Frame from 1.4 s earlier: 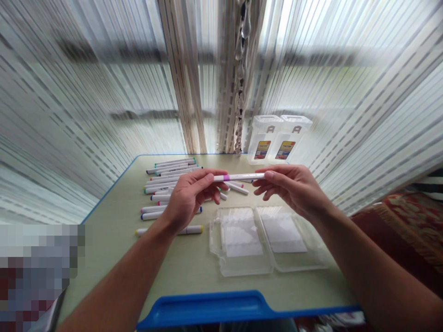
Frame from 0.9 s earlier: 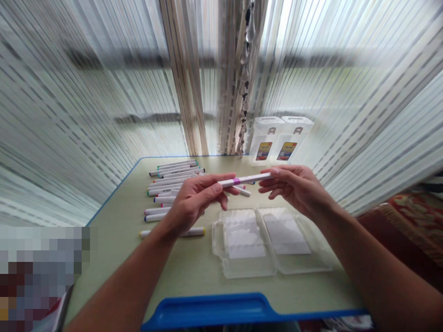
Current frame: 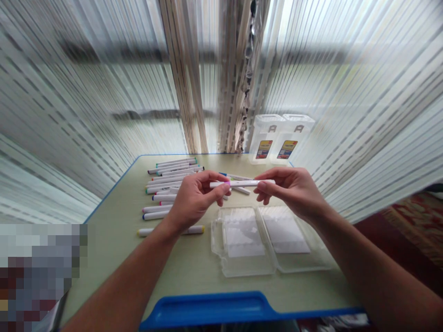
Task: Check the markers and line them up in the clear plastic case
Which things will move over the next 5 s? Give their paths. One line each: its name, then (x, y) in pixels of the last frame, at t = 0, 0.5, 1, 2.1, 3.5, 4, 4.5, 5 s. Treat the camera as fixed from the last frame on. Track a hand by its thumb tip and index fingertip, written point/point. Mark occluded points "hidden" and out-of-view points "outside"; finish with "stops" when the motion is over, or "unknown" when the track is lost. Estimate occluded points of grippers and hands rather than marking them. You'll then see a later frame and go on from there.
white marker with purple band: (243, 184) (250, 194) (249, 191) (244, 179) (251, 177) (249, 178) (245, 181) (245, 186)
left hand: (235, 188)/(231, 184) (248, 201)/(244, 195) (239, 191)/(242, 188) (223, 174)/(231, 177) (228, 189)/(237, 174) (229, 184)/(235, 178) (233, 187)/(232, 184) (236, 191)/(233, 189)
right hand: (256, 187)/(254, 183) (242, 202)/(245, 197) (245, 197)/(243, 193) (269, 173)/(256, 173) (274, 172)/(264, 170) (271, 171)/(262, 172) (268, 174)/(259, 175) (254, 185)/(249, 183)

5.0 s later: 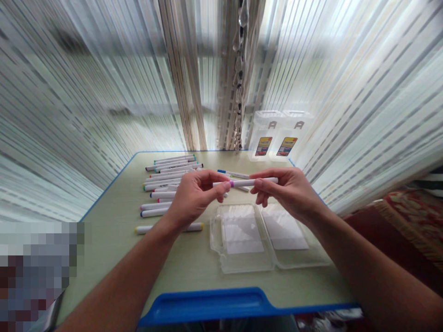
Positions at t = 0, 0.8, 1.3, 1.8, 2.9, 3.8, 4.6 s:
white marker with purple band: (244, 183) (254, 192) (245, 181) (240, 173) (247, 173) (242, 179) (252, 191)
left hand: (235, 187)/(232, 185) (242, 196)/(247, 190) (227, 178)/(231, 176) (219, 171)/(223, 170) (228, 183)/(235, 171) (234, 185)/(229, 179) (243, 196)/(241, 192)
right hand: (253, 181)/(249, 179) (242, 196)/(248, 194) (250, 183)/(248, 182) (262, 172)/(255, 169) (268, 165)/(265, 167) (256, 179)/(253, 180) (240, 195)/(247, 195)

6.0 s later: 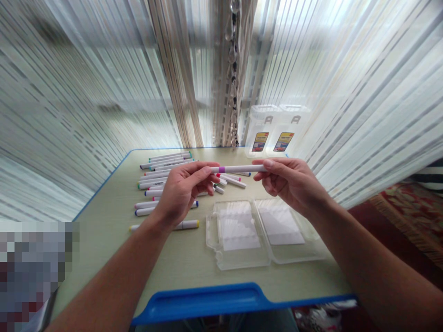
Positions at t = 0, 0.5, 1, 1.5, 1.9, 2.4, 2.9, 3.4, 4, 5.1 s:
white marker with purple band: (237, 169) (243, 167) (240, 170) (238, 173) (241, 181) (248, 189) (240, 185) (234, 174) (231, 169) (236, 168)
left hand: (216, 169)/(221, 166) (219, 173)/(226, 164) (222, 174)/(224, 172) (225, 179)/(222, 176) (232, 184)/(226, 183) (240, 190)/(238, 189) (231, 182)/(232, 181) (215, 171)/(218, 170) (208, 166)/(215, 168) (213, 164)/(218, 163)
right hand: (262, 161)/(254, 163) (265, 157)/(258, 160) (264, 160)/(256, 163) (259, 164)/(254, 167) (242, 187)/(244, 183) (234, 194)/(245, 193) (237, 190)/(240, 190) (250, 176)/(247, 178) (257, 168)/(249, 167) (259, 165)/(253, 167)

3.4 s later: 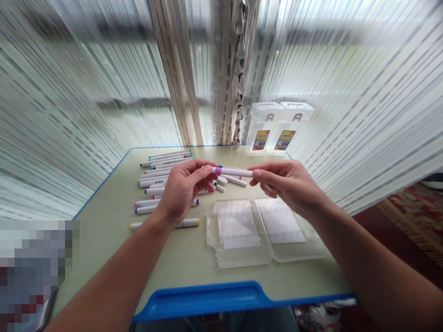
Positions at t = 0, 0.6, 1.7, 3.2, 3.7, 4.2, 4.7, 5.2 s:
white marker with purple band: (235, 172) (232, 168) (237, 166) (241, 185) (240, 177) (229, 176) (226, 184) (235, 186)
left hand: (216, 169)/(218, 168) (208, 164)/(216, 166) (214, 162)/(219, 161) (239, 185)/(239, 183) (223, 169)/(224, 170) (206, 159)/(208, 160) (219, 164)/(225, 163) (239, 192)/(244, 180)
right hand: (251, 175)/(247, 176) (259, 166)/(250, 165) (260, 163)/(254, 165) (238, 187)/(243, 190) (245, 180)/(243, 179) (244, 185)/(235, 178) (232, 213)/(230, 210) (234, 207)/(235, 206)

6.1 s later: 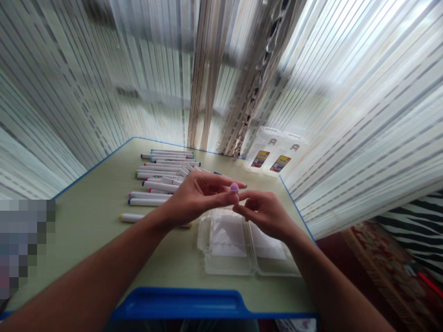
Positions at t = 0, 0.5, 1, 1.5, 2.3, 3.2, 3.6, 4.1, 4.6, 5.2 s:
white marker with purple band: (235, 194) (231, 180) (249, 192) (247, 213) (245, 219) (244, 220) (245, 218) (256, 187) (235, 202) (236, 221)
left hand: (239, 199)/(244, 192) (219, 168)/(218, 168) (236, 201)/(237, 197) (240, 210)/(242, 208) (238, 212)/(242, 211) (237, 212)/(243, 211) (237, 211)/(242, 209) (240, 196)/(241, 193) (226, 175)/(226, 174) (237, 191)/(235, 179)
right hand: (232, 209)/(231, 207) (245, 195)/(242, 192) (259, 193)/(261, 182) (243, 226)/(245, 210) (241, 229)/(240, 217) (239, 232)/(239, 219) (242, 230)/(242, 216) (276, 178)/(280, 184) (237, 209)/(241, 210) (233, 209)/(233, 186)

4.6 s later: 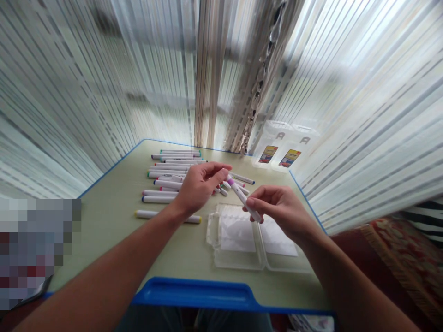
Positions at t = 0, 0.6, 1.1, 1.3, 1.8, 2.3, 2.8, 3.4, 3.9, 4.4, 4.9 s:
white marker with purple band: (242, 197) (243, 216) (241, 228) (232, 236) (223, 234) (223, 233) (222, 236) (223, 235) (223, 237) (225, 241) (225, 241)
left hand: (232, 171)/(233, 170) (244, 187)/(242, 175) (232, 194)/(236, 191) (217, 237)/(222, 230) (219, 268)/(229, 258) (221, 272)/(231, 259) (224, 274)/(231, 262) (223, 274)/(230, 265) (223, 272)/(228, 268) (216, 259)/(222, 252) (214, 177)/(219, 179)
right hand: (245, 204)/(248, 206) (240, 205)/(240, 182) (235, 211)/(236, 195) (227, 211)/(232, 195) (219, 215)/(223, 204) (221, 218)/(220, 207) (220, 221)/(220, 208) (220, 222)/(220, 209) (220, 221)/(221, 206) (241, 193)/(239, 198) (247, 190)/(243, 196)

